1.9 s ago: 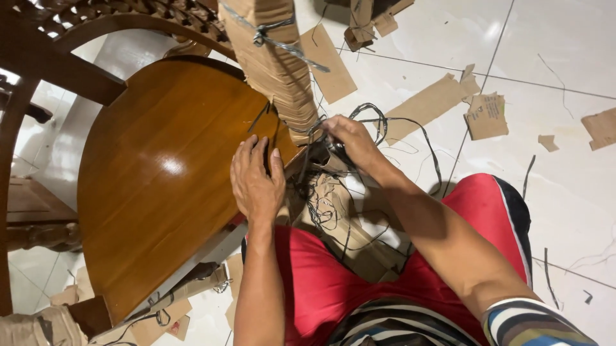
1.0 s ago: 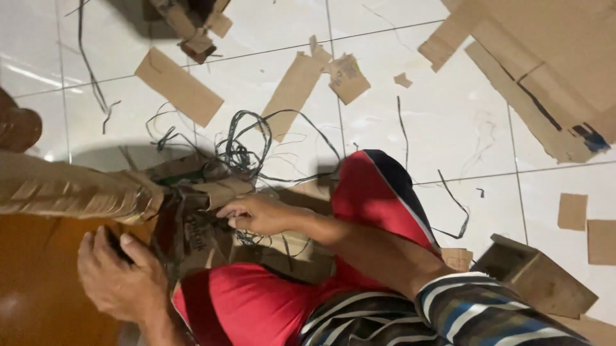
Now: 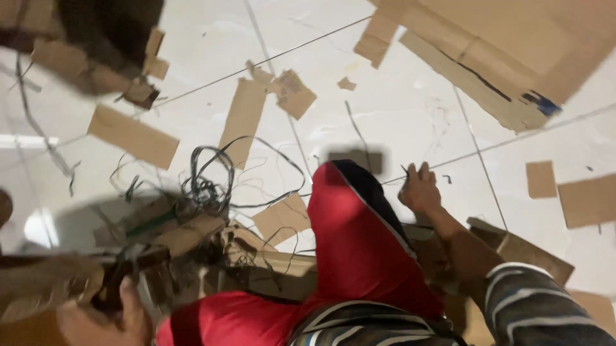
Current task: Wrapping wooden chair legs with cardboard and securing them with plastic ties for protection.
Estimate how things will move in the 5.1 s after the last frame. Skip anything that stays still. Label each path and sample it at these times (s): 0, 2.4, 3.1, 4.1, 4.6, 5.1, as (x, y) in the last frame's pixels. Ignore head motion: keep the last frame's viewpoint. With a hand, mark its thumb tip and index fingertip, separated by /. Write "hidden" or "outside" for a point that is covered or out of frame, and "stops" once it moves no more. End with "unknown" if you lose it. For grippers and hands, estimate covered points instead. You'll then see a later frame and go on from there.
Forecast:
large flattened cardboard box sheet: (271, 269) outside outside outside outside outside
left hand: (123, 300)/(70, 308) (118, 299)/(85, 299) (111, 311)/(77, 296) outside outside outside
right hand: (404, 188)/(412, 167) outside outside (121, 333)/(123, 314) outside/(53, 340) outside

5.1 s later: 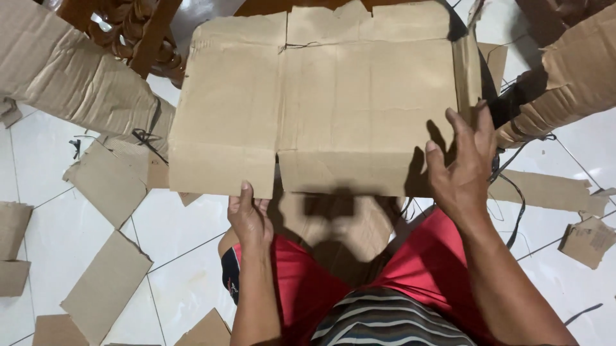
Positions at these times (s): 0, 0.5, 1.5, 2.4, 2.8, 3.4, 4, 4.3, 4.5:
large flattened cardboard box sheet: (322, 101) (323, 80) (334, 108) (334, 106) (332, 108) (334, 105) stops
left hand: (246, 182)/(244, 185) (253, 153)/(253, 152) (268, 193)/(260, 201) (420, 151)/(429, 132) (467, 152)/(492, 113) (482, 142)/(490, 114) (484, 145)/(481, 144) (484, 150)/(485, 123) (485, 148)/(485, 123)
right hand: (434, 146)/(450, 113) (416, 111)/(425, 84) (452, 155)/(466, 130) (463, 167)/(464, 150) (495, 141)/(532, 131) (508, 133)/(523, 134) (506, 132)/(522, 139) (516, 131)/(517, 133) (514, 137)/(514, 128)

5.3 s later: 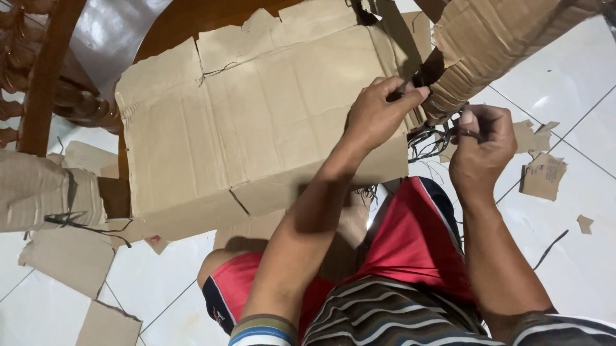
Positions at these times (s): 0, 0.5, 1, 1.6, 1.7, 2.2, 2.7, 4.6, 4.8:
large flattened cardboard box sheet: (265, 123) (261, 126) (254, 132) (246, 118) (245, 117) (247, 119) (265, 122) (269, 146) (269, 146)
short frayed black plastic tie: (456, 132) (440, 160) (418, 133) (422, 115) (421, 118) (429, 148) (427, 161) (545, 237) (545, 237)
left hand: (423, 89)/(407, 105) (425, 107)/(413, 104) (427, 112)/(411, 106) (419, 111)/(406, 109) (418, 113)/(404, 112) (416, 108)/(409, 105) (430, 104)/(418, 112) (383, 150)/(389, 145) (377, 226)/(380, 222)
right hand: (468, 114)/(469, 115) (444, 154)/(434, 151) (434, 134)/(429, 127) (451, 117)/(440, 120) (445, 120)/(442, 123) (406, 154)/(405, 161) (403, 181)/(402, 180) (437, 259)/(430, 249) (425, 266)/(413, 254)

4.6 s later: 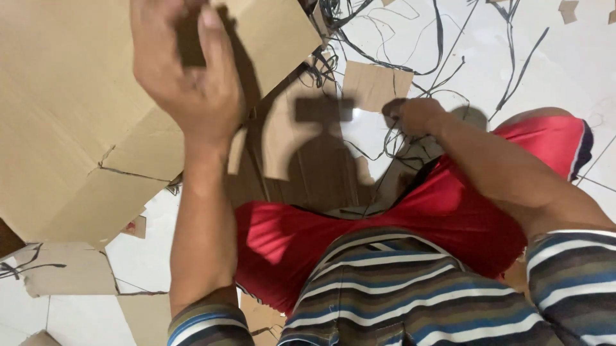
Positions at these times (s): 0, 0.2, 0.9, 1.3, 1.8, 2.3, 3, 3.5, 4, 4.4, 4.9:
long thin black plastic string: (395, 142) (394, 144) (358, 139) (348, 99) (356, 77) (362, 78) (375, 81) (350, 108) (378, 72) (349, 120) (390, 73)
left hand: (213, 12)/outside (289, 133)/(295, 125) (329, 145)/(319, 163) (264, 122)/(261, 141) (235, 124)/(235, 139) (246, 132)/(250, 129) (308, 144)/(313, 122) (322, 110)/(326, 125) (294, 117)/(294, 128) (314, 118)/(312, 135) (285, 122)/(283, 130)
right hand: (406, 126)/(397, 118) (398, 137)/(384, 131) (356, 127)/(352, 130) (417, 67)/(424, 81) (502, 1)/(505, 32) (499, 9)/(501, 30) outside (360, 95)/(357, 104) outside (328, 128)/(321, 124) outside

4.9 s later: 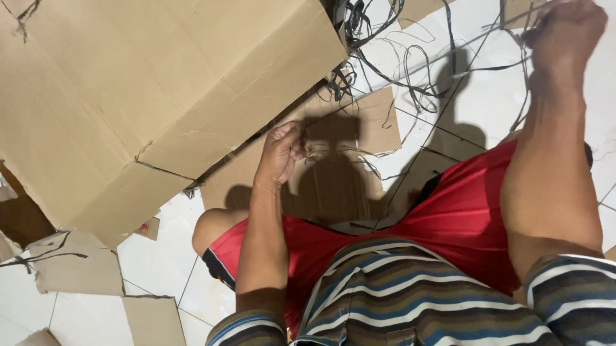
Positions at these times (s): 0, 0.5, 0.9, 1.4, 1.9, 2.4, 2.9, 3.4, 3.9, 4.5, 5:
long thin black plastic string: (404, 86) (365, 139) (371, 99) (397, 85) (373, 123) (362, 97) (375, 64) (377, 88) (366, 113) (427, 88) (415, 98)
left hand: (303, 127)/(301, 134) (327, 126)/(329, 133) (324, 129)/(327, 138) (306, 152)/(303, 147) (373, 125)/(377, 124) (322, 81)/(337, 94) (313, 18)/(328, 30) (313, 52)/(325, 69) (305, 150)/(308, 147) (214, 192)/(219, 190) (222, 184)/(223, 187)
right hand: (567, 1)/(550, 1) (341, 137)/(328, 124) (398, 71)/(394, 91) (428, 55)/(426, 72) (375, 122)/(368, 128) (382, 102)/(376, 118) (407, 72)/(401, 87) (387, 88)/(383, 104) (400, 94)/(395, 105) (457, 60)/(456, 77) (443, 74)/(436, 86)

